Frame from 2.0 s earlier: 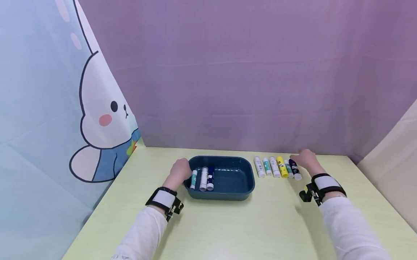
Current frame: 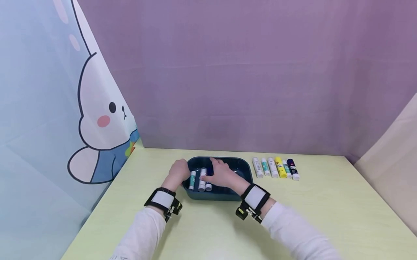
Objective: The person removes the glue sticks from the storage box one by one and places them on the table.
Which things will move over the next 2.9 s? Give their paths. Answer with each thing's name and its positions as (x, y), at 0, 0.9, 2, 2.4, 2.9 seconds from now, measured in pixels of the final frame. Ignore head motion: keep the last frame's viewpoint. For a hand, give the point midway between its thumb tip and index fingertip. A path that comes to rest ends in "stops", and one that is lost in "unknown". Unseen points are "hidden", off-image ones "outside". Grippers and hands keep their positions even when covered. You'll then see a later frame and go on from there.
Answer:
navy blue glue stick with white base: (209, 181) (209, 178) (208, 178) (209, 177) (215, 165)
right hand: (205, 167) (207, 174) (206, 177) (206, 175) (212, 164)

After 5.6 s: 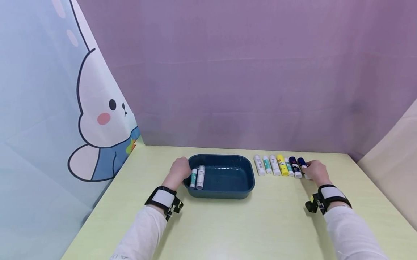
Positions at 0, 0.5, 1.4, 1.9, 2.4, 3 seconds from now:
right hand: (306, 168) (304, 167) (305, 167) (304, 165) (295, 144) (258, 131)

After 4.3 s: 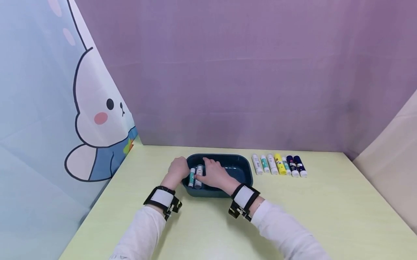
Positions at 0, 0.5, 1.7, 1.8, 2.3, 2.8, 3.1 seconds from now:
white glue stick: (199, 177) (199, 176) (200, 177) (200, 177) (205, 175) (209, 164) (219, 156)
right hand: (198, 167) (200, 172) (195, 182) (197, 182) (203, 178) (207, 168) (216, 159)

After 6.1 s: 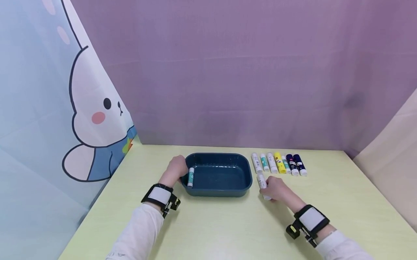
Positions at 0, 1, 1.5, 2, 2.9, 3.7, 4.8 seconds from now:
right hand: (263, 191) (262, 190) (263, 189) (264, 189) (264, 188) (259, 156) (206, 148)

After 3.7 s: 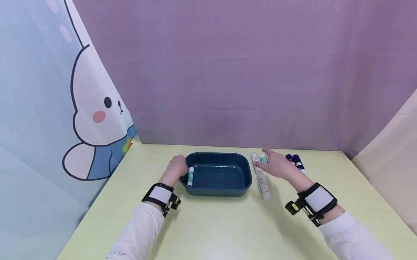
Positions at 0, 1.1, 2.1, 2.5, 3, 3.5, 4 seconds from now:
small teal and white glue stick: (190, 176) (190, 176) (190, 174) (191, 174) (190, 174) (192, 173) (208, 155)
right hand: (258, 156) (205, 148) (192, 168) (189, 178) (187, 178) (190, 177) (205, 157)

